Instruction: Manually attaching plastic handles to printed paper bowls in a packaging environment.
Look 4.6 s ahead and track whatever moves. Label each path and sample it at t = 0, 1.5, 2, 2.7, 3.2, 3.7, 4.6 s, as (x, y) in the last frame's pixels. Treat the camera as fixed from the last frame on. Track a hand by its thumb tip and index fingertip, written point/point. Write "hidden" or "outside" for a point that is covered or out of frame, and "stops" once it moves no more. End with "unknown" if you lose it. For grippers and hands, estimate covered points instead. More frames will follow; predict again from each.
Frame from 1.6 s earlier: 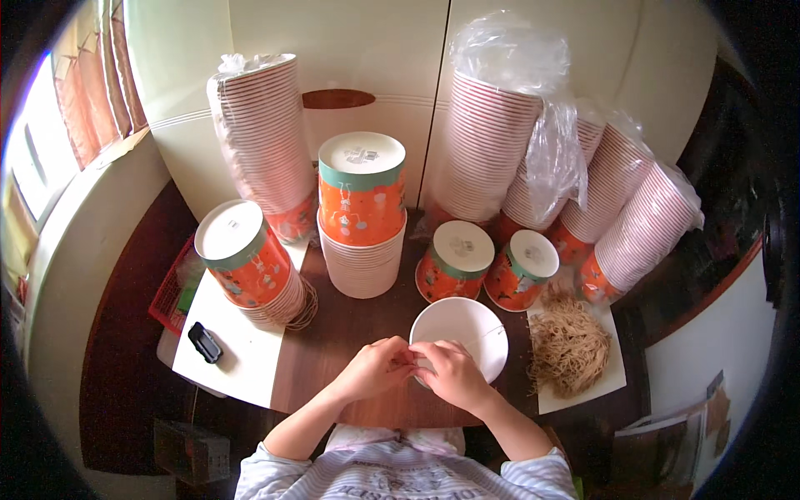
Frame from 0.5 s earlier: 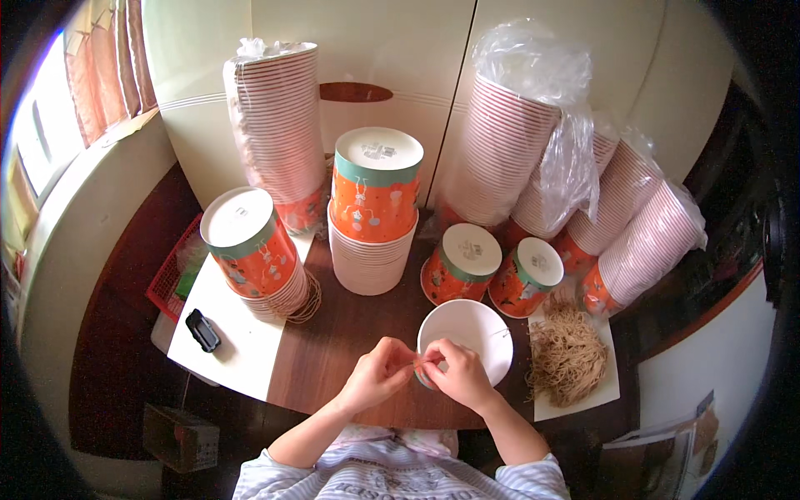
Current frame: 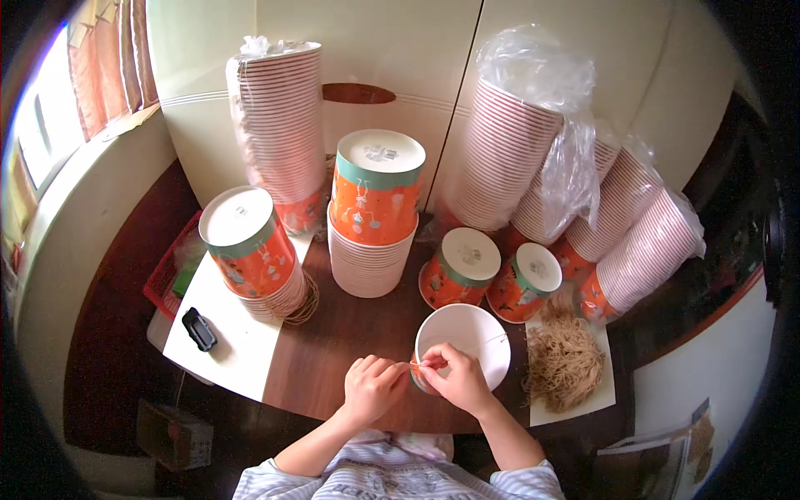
tan twine handle: (484, 346) (479, 353) (477, 351) (474, 351) (476, 350) (474, 351) (471, 358)
right hand: (422, 368)/(429, 359) (420, 374)/(426, 368) (421, 370)/(423, 367) (422, 367)/(421, 365) (421, 367)/(420, 365) (418, 370)/(420, 367) (423, 381)/(425, 378)

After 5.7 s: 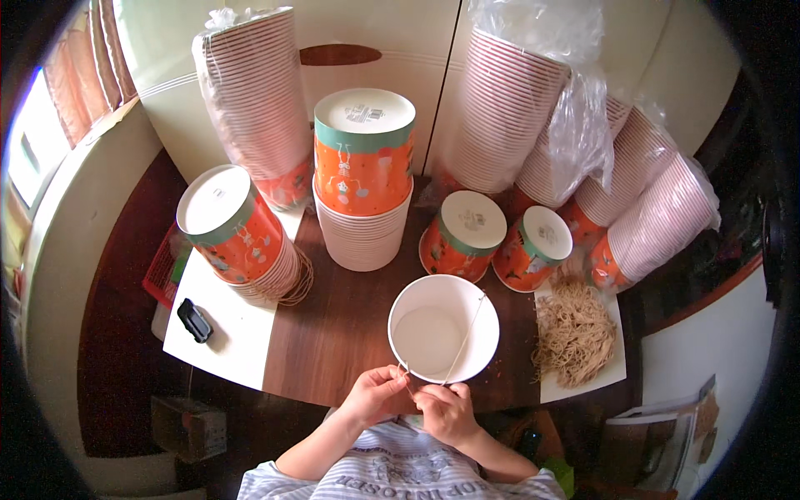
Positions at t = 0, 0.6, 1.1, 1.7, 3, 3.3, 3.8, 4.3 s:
orange printed paper bowl: (442, 329) (447, 328) (441, 329) (455, 335) (459, 320) (463, 318) (465, 323) (321, 352)
tan twine handle: (455, 361) (483, 358) (481, 358) (475, 370) (489, 350) (490, 347) (497, 338) hidden
left hand: (401, 377)/(405, 381) (412, 375)/(414, 377) (411, 377)/(412, 378) (403, 355)/(410, 359) (428, 353)/(429, 355) (429, 346)/(428, 348) (406, 320)/(433, 301) (266, 304)/(289, 291)
right hand: (420, 404)/(419, 402) (417, 398)/(421, 389) (421, 392)/(424, 396) (418, 401)/(419, 403) (429, 387)/(433, 391) (431, 384)/(439, 389) (489, 360)/(489, 362) (419, 290)/(411, 301)

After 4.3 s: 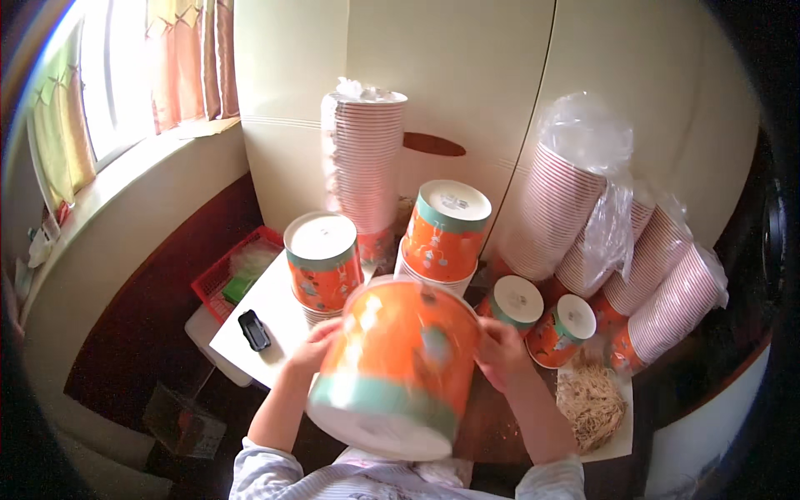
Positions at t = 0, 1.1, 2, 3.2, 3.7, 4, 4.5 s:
orange printed paper bowl: (395, 369) (323, 244) (327, 260) stops
left hand: (353, 327)/(371, 323) (287, 273)/(294, 279) (289, 286)/(292, 284) (325, 370)/(322, 376) (378, 404)/(367, 410) (383, 411)/(372, 414) (390, 415)/(381, 415)
right hand: (479, 333)/(469, 344) (360, 231)/(354, 214) (346, 293)/(363, 234) (410, 268)/(413, 236) (455, 226)/(462, 221) (465, 208)/(473, 204) (483, 257)/(490, 245)

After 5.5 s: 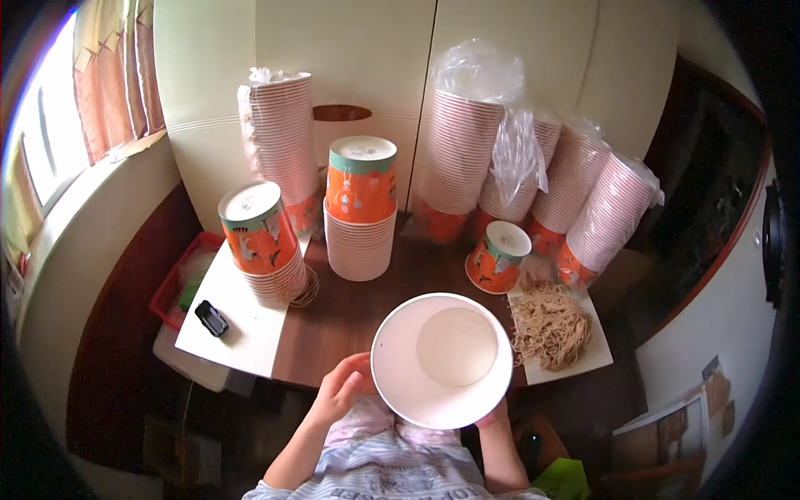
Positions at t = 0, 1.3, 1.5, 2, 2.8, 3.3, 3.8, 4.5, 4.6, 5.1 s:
orange printed paper bowl: (441, 360) (427, 338) (422, 335) (423, 334) (421, 318) (398, 317) (420, 319) stops
left hand: (360, 372)/(368, 356) (391, 377)/(391, 368) (390, 376)/(388, 365) (398, 371)/(396, 358) (413, 366)/(414, 352) (422, 361)/(431, 338) (464, 353)/(464, 332) (366, 340)/(365, 322) (366, 339)/(364, 321) (365, 324)/(363, 310)
right hand: (485, 364)/(474, 345) (464, 377)/(470, 377) (461, 374)/(467, 375) (457, 370)/(464, 369) (424, 351)/(430, 343) (486, 333)/(488, 330) (533, 302)/(535, 302) (530, 314)/(531, 313) (530, 314)/(531, 314) (530, 324)/(535, 323)

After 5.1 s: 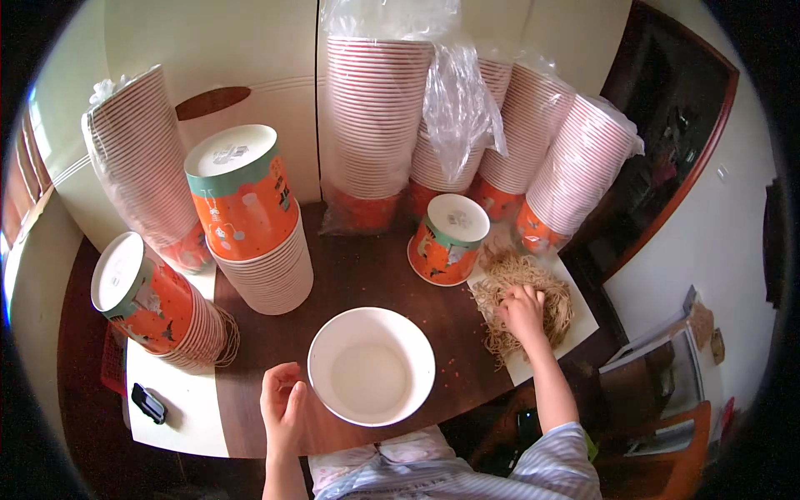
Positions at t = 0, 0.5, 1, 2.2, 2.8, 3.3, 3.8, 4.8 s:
orange printed paper bowl: (371, 366) (367, 369) (386, 377) stops
tan twine handle: hidden (429, 321) (447, 343) (441, 341) (346, 373) (410, 334) (409, 332) (399, 331)
left hand: (301, 384)/(293, 366) (329, 395)/(306, 339) (347, 401)/(319, 351) (328, 366)/(331, 353) (294, 407)/(299, 406) (339, 373)/(343, 364) (332, 374)/(337, 372) (326, 382)/(322, 371)
right hand: (499, 310)/(505, 307) (408, 325)/(406, 321) (340, 357)/(341, 353) (340, 355)/(340, 351) (362, 379)/(355, 366) (355, 370)/(346, 369) (350, 372)/(346, 368) (334, 387)/(335, 376)

